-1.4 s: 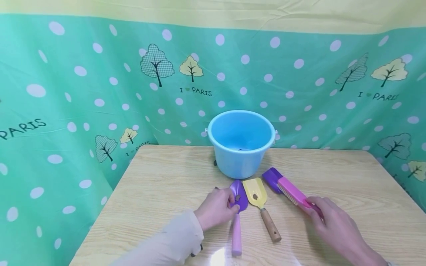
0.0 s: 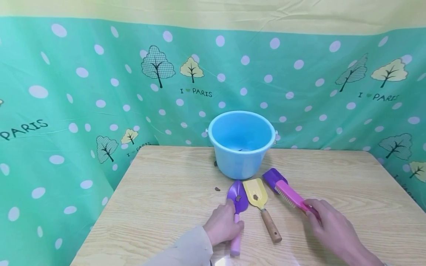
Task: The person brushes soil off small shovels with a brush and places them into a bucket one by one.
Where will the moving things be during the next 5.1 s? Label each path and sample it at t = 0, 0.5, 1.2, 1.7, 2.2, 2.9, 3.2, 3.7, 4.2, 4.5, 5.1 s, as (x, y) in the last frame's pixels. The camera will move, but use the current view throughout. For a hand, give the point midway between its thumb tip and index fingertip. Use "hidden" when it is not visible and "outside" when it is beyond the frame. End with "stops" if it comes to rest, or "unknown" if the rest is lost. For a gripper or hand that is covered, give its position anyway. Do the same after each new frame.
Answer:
pointed purple trowel with pink handle: (237, 211) (236, 211) (231, 212) (228, 212) (227, 212) (224, 209) (223, 209) (219, 211) (220, 211) (220, 213) (220, 216)
pink scrub brush: (296, 198) (297, 198) (293, 199) (287, 197) (276, 194) (255, 195) (244, 198) (234, 205) (237, 202) (241, 198) (247, 195)
left hand: (236, 219) (233, 221) (226, 226) (224, 227) (221, 223) (219, 220) (218, 220) (216, 221) (215, 223) (215, 225) (214, 229)
right hand: (305, 210) (305, 210) (302, 210) (297, 208) (284, 205) (262, 207) (252, 210) (241, 216) (245, 214) (248, 210) (253, 206)

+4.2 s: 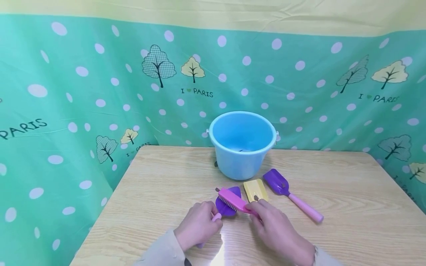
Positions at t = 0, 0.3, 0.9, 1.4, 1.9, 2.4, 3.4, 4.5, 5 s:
pink scrub brush: (238, 203) (242, 199) (248, 195) (248, 190) (235, 211) (242, 206) (246, 194) (241, 203) (249, 198)
right hand: (246, 214) (249, 211) (254, 207) (255, 202) (244, 222) (250, 218) (254, 207) (249, 217) (256, 212)

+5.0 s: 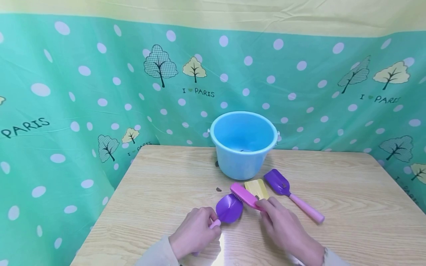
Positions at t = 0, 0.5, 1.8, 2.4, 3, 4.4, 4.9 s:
pointed purple trowel with pink handle: (222, 218) (222, 219) (223, 217) (229, 218) (231, 218) (223, 210) (224, 212)
pink scrub brush: (250, 198) (255, 195) (263, 194) (263, 194) (261, 194) (240, 200) (237, 205)
left hand: (214, 231) (215, 232) (219, 229) (222, 230) (225, 230) (219, 220) (218, 223)
right hand: (257, 212) (262, 208) (272, 205) (271, 205) (269, 207) (249, 215) (245, 218)

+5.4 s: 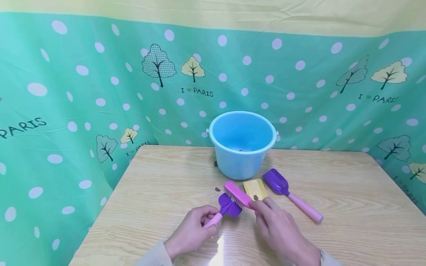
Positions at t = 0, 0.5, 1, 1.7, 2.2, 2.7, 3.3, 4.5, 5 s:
pointed purple trowel with pink handle: (223, 212) (224, 212) (223, 212) (223, 213) (223, 212) (223, 212) (223, 213) (220, 208) (213, 205)
pink scrub brush: (243, 197) (251, 194) (254, 192) (234, 204) (238, 201) (245, 196) (250, 194) (261, 193) (268, 193)
left hand: (216, 223) (216, 225) (216, 225) (217, 224) (216, 224) (216, 224) (217, 226) (213, 223) (209, 214)
right hand: (251, 211) (257, 208) (261, 204) (243, 216) (248, 214) (253, 210) (258, 206) (269, 205) (277, 206)

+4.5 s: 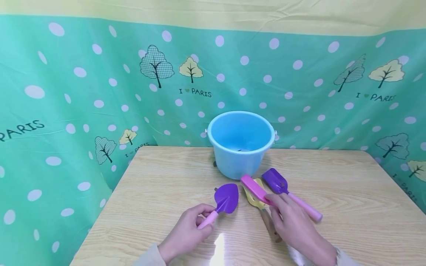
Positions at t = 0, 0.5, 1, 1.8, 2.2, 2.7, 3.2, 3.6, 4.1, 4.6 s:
pointed purple trowel with pink handle: (219, 208) (212, 205) (200, 196) (193, 173) (198, 159) (211, 144) (225, 137) (232, 139) (244, 142) (246, 145)
pink scrub brush: (260, 192) (267, 193) (275, 193) (288, 191) (289, 192) (291, 192) (292, 193) stops
left hand: (212, 223) (207, 214) (192, 204) (185, 182) (189, 167) (202, 151) (217, 141) (225, 140) (236, 138) (238, 141)
right hand: (268, 204) (275, 206) (285, 206) (297, 205) (299, 205) (300, 205) (302, 206) stops

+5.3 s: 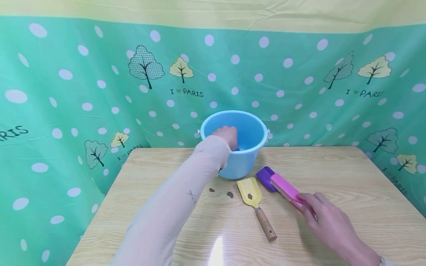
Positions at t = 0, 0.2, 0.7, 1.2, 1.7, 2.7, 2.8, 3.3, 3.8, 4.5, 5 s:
pink scrub brush: (291, 191) (292, 191) (298, 187) (303, 184) (307, 183) stops
left hand: (233, 145) (233, 145) (230, 143) (231, 141) (229, 150) (247, 203) (249, 207) (264, 223) (270, 225) (265, 229) (260, 228)
right hand: (300, 203) (302, 203) (308, 201) (313, 198) (317, 196) stops

